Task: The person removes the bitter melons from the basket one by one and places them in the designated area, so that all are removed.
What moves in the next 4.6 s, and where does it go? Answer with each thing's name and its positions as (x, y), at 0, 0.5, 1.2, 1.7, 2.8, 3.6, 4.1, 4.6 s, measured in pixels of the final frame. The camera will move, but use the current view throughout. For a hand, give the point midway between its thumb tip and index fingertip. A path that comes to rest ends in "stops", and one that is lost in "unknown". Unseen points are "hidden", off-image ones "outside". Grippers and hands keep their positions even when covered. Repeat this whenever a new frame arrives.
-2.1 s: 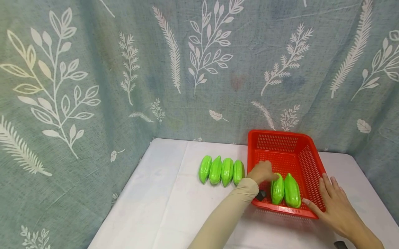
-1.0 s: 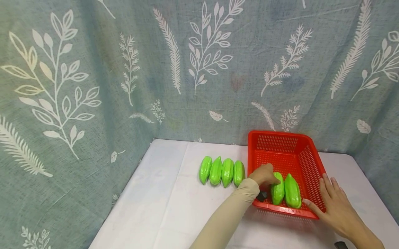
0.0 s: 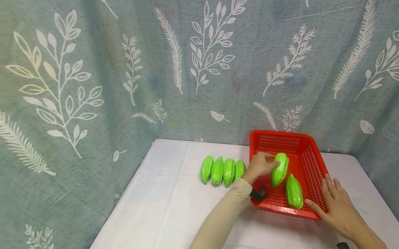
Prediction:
green bitter melon: (279, 169) (271, 164) (251, 154) (235, 151) (206, 150) (194, 156) (192, 160) (193, 164)
left hand: (270, 159) (261, 154) (239, 145) (223, 143) (194, 144) (182, 149) (180, 154) (181, 158)

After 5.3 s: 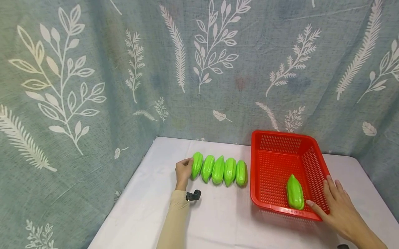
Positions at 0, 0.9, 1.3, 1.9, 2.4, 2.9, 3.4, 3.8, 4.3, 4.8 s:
left hand: (185, 158) (186, 159) (186, 159) (178, 150) (195, 139) (224, 134) (255, 134) (271, 144) (280, 161) (282, 175)

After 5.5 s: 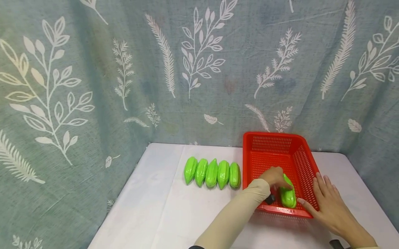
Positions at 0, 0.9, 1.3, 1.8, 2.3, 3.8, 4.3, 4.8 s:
green bitter melon: (287, 192) (283, 190) (283, 181) (276, 173) (267, 171) (196, 161) (181, 159) (175, 161)
left hand: (279, 186) (277, 184) (276, 178) (268, 166) (258, 164) (183, 156) (168, 155) (163, 157)

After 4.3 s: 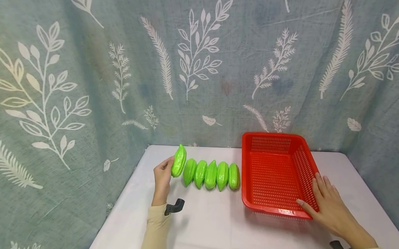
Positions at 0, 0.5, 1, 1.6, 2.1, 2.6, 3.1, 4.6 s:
green bitter melon: (179, 161) (174, 163) (171, 165) (172, 167) (175, 169) (177, 169) stops
left hand: (166, 157) (161, 159) (159, 161) (160, 164) (163, 165) (165, 165) stops

